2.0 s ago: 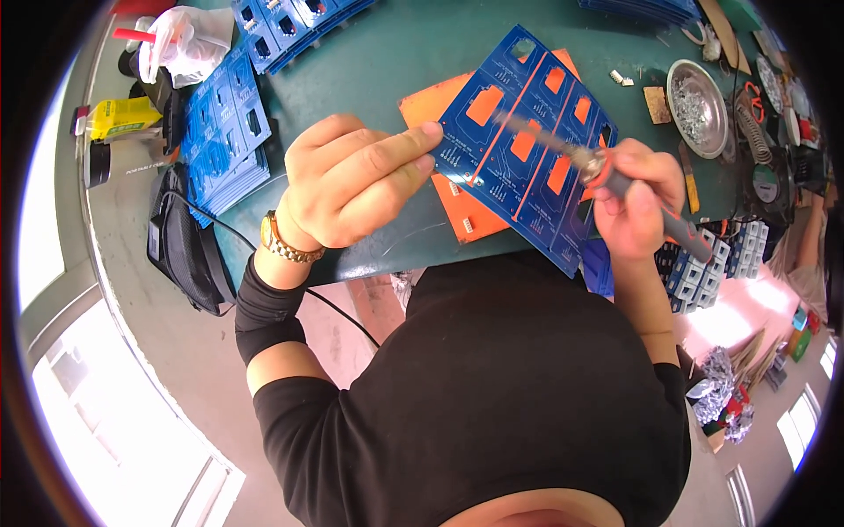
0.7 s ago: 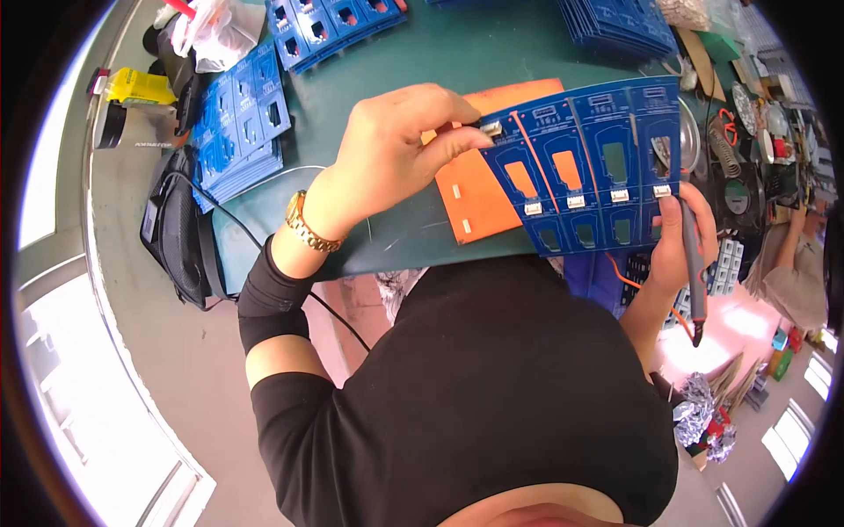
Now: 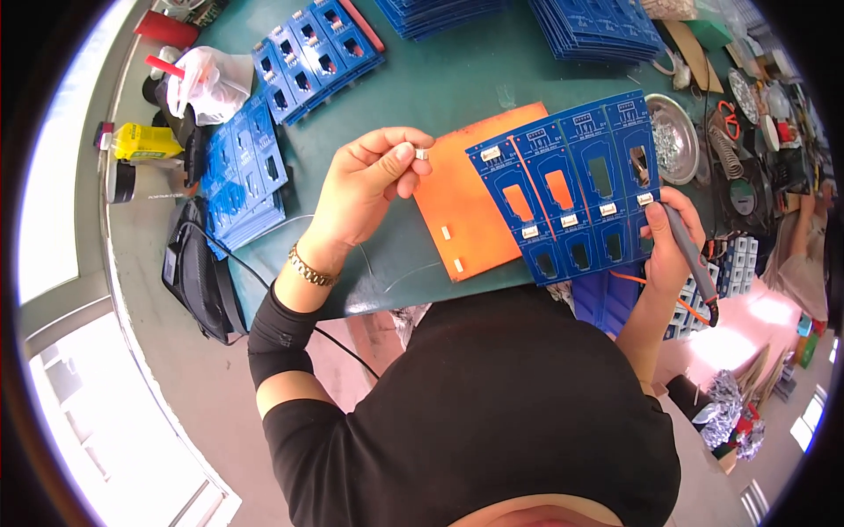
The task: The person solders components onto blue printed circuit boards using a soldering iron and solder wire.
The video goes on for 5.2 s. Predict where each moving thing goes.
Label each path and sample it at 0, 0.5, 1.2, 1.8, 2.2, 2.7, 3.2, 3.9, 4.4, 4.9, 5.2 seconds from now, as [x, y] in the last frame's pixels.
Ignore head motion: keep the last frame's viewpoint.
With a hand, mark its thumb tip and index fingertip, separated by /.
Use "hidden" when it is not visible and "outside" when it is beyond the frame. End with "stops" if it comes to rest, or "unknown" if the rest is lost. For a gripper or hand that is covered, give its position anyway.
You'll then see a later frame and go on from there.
blue circuit board panel: [575, 192] [558, 183] [547, 181] [534, 176] [538, 180] [536, 183] [537, 188] [537, 183] [543, 180] [550, 179] [543, 171]
gray and orange soldering iron: [681, 237] [664, 229] [648, 215] [629, 207] [632, 206] [623, 209] [631, 208] [639, 208] [643, 206] [655, 207] [677, 193]
small white connector: [421, 153] [447, 137] [471, 97] [484, 106] [482, 113] [477, 110] [478, 112] [475, 109] [480, 106] [483, 108] [464, 102]
left hand: [411, 150]/[427, 146] [446, 144]/[453, 131] [468, 105]/[464, 99] [480, 114]/[473, 107] [474, 117]/[470, 117] [473, 112]/[468, 113] [474, 114]/[469, 116] [471, 109]/[465, 108] [475, 110]/[469, 107] [476, 113]/[474, 104] [462, 104]/[471, 81]
right hand: [651, 203]/[657, 189] [632, 196]/[640, 182] [626, 198]/[631, 191] [611, 196]/[612, 184] [612, 201]/[617, 172] [607, 207]/[611, 174] [615, 197]/[616, 173] [612, 194]/[623, 172] [615, 193]/[627, 170] [625, 195]/[643, 174] [641, 185]/[673, 171]

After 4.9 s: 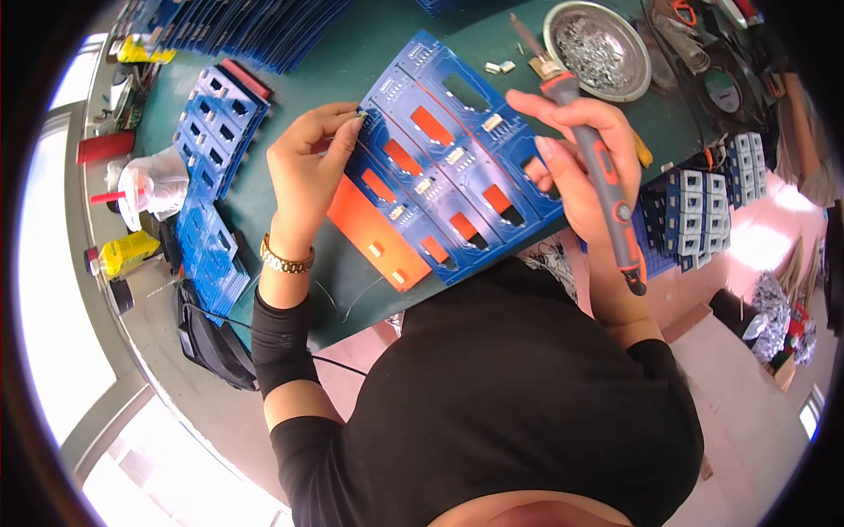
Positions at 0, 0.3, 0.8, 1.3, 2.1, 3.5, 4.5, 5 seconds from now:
blue circuit board panel: [448, 161] [420, 164] [337, 144] [349, 149] [340, 158] [381, 240] [369, 245] [391, 225]
gray and orange soldering iron: [589, 145] [603, 121] [635, 122] [476, 304] [462, 314] [496, 245] [488, 254] [536, 188]
small white connector: [361, 113] [320, 129] hidden hidden hidden hidden hidden hidden
left hand: [355, 123]/[352, 113] [312, 137]/[323, 102] [179, 168]/[175, 140] [174, 179]/[177, 153] [191, 175]/[193, 154] [359, 278]/[361, 319] [344, 271]/[339, 354] [343, 262]/[359, 284]
right hand: [546, 144]/[555, 110] [553, 127]/[586, 94] [653, 140]/[634, 89] [452, 296]/[432, 295] [438, 300]/[421, 299] [518, 244]/[487, 227] [510, 254]/[482, 238] [579, 227]/[531, 161]

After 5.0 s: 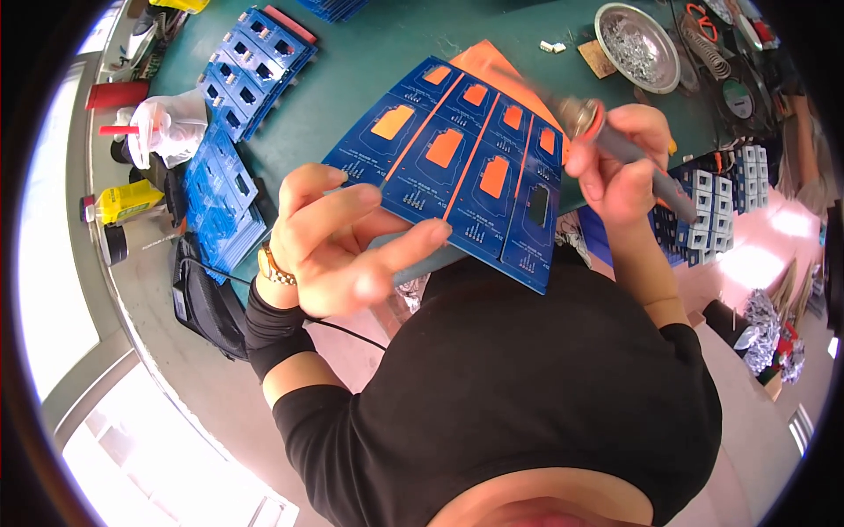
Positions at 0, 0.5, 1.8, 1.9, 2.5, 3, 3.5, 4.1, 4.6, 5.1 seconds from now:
blue circuit board panel: [462, 158] [507, 73] [572, 104] [566, 109] [548, 129] [546, 131] [547, 134] [546, 128] [506, 89] [414, 91]
gray and orange soldering iron: [607, 137] [670, 157] [702, 139] [696, 131] [680, 147] [679, 154] [676, 155] [678, 147] [682, 103] [630, 215]
small white connector: hidden [338, 90] [491, 95] [489, 104] [453, 119] [441, 122] [443, 121] [446, 116] hidden hidden
small white connector: [416, 198] [416, 198] hidden hidden [451, 72] [447, 77] [441, 77] [444, 82] [379, 100] hidden
left hand: [396, 198]/[427, 211] [334, 76]/[328, 50] [425, 191]/[426, 178] [428, 190]/[428, 179] [448, 79]/[444, 80] [444, 80]/[439, 84] [443, 80]/[433, 89] [446, 76]/[438, 72] [370, 110]/[363, 90] [345, 152]/[343, 143]
right hand: [644, 172]/[601, 115] [672, 134]/[613, 70] [685, 103]/[684, 81] [682, 106]/[682, 85] [661, 128]/[671, 109] [651, 137]/[673, 120] [648, 142]/[671, 124] [649, 135]/[669, 121] [654, 122]/[682, 88] [665, 237]/[645, 186]

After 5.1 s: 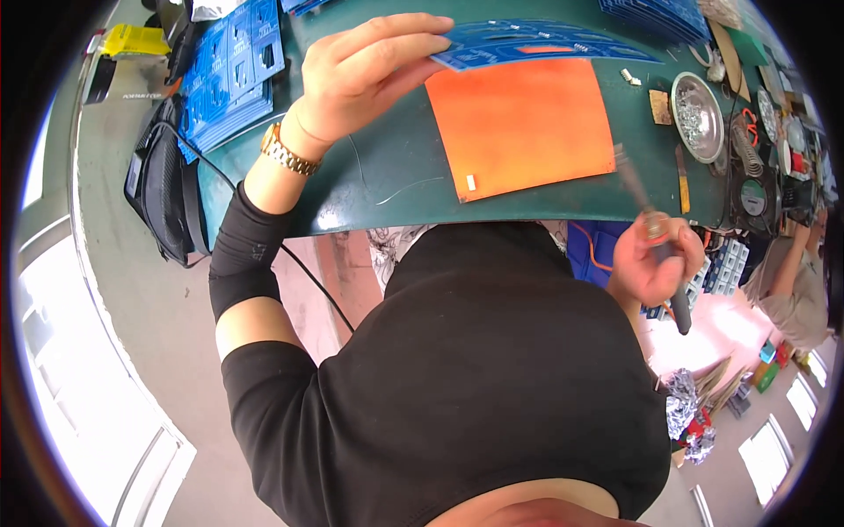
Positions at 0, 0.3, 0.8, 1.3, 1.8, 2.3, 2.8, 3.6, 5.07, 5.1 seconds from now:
blue circuit board panel: [541, 42] [543, 52] [534, 49] [510, 64] [491, 60] [492, 62] [493, 62] [497, 68] [614, 161] [614, 161]
gray and orange soldering iron: [658, 244] [564, 236] [540, 252] [630, 232] [607, 135] [581, 123] [571, 139] [652, 142] [719, 220] [720, 221]
left hand: [430, 59]/[445, 45] [442, 60]/[453, 44] [443, 63]/[440, 52] [404, 76]/[439, 67] [402, 87]/[433, 95] [398, 91]/[428, 94] [405, 93]/[428, 98] [409, 106]/[428, 108] [450, 186]/[468, 178] [451, 180]/[467, 173]
right hand: [680, 274]/[680, 226] [535, 220]/[526, 203] [499, 214]/[485, 203] [632, 243]/[652, 200] [603, 126]/[599, 114] [562, 112]/[558, 99] [554, 126]/[554, 115] [622, 131]/[632, 106] [717, 183]/[725, 180] [717, 184]/[725, 181]

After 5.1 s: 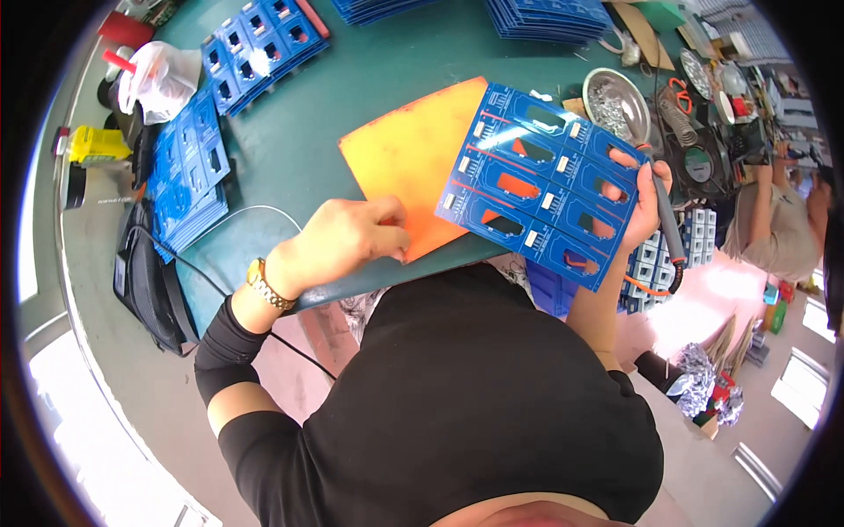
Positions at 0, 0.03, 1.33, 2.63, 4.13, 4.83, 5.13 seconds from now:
blue circuit board panel: [543, 182] [544, 182] [526, 186] [529, 187] stops
gray and orange soldering iron: [662, 204] [663, 205] [640, 190] [647, 185] [649, 182] stops
small white connector: [464, 165] [465, 164] [439, 183] [440, 187] [446, 168] stops
small white connector: [480, 129] [481, 128] [447, 145] [444, 150] [446, 133] stops
small white connector: [402, 253] [403, 250] [420, 103] [409, 73] hidden [431, 99] [438, 97]
left hand: [392, 248]/[405, 238] [392, 242]/[403, 233] [407, 96]/[418, 91] [397, 77]/[405, 71] unknown
right hand: [651, 170]/[659, 163] [652, 170]/[659, 164] [622, 158]/[630, 151] [623, 167]/[633, 162] [618, 170]/[628, 166] [617, 171]/[628, 172] [615, 177]/[630, 181]

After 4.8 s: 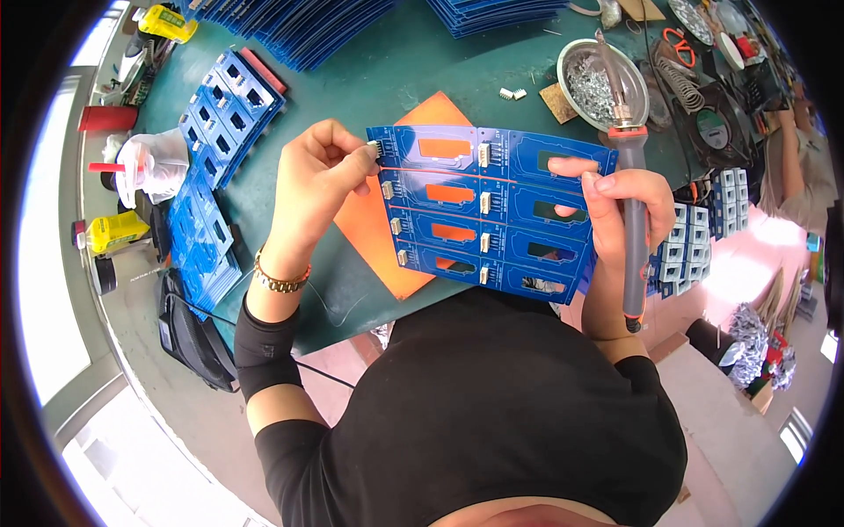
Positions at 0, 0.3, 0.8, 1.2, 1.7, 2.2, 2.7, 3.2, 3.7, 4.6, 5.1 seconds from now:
blue circuit board panel: [491, 211] [494, 215] [474, 196] [368, 154] [340, 187] [344, 192] [346, 191] [371, 189] [400, 188] [392, 192] [388, 196]
gray and orange soldering iron: [632, 184] [635, 187] [648, 175] [651, 146] [465, 301] [458, 300] [447, 309] [543, 299] [499, 281] [472, 280] [485, 248]
small white connector: [388, 190] [390, 190] [364, 199] hidden hidden hidden hidden hidden hidden hidden hidden
small white connector: [373, 149] [381, 143] [345, 154] [310, 195] hidden hidden hidden hidden hidden hidden hidden
left hand: [373, 149]/[363, 158] [381, 147]/[367, 155] [343, 158]/[345, 134] [307, 201]/[294, 180] [312, 208]/[289, 206] [320, 211]/[295, 211] [315, 213]/[287, 220] [335, 236]/[328, 237] [377, 268]/[383, 271] [376, 263]/[365, 248] [374, 266]/[364, 257]
right hand: [588, 182]/[600, 182] [587, 188]/[604, 192] [588, 163]/[614, 138] [658, 180]/[653, 104] [441, 297]/[421, 284] [438, 295]/[418, 287] [432, 302]/[408, 297] [552, 317]/[552, 284] [483, 277]/[469, 268] [461, 278]/[439, 272] [480, 254]/[470, 224]

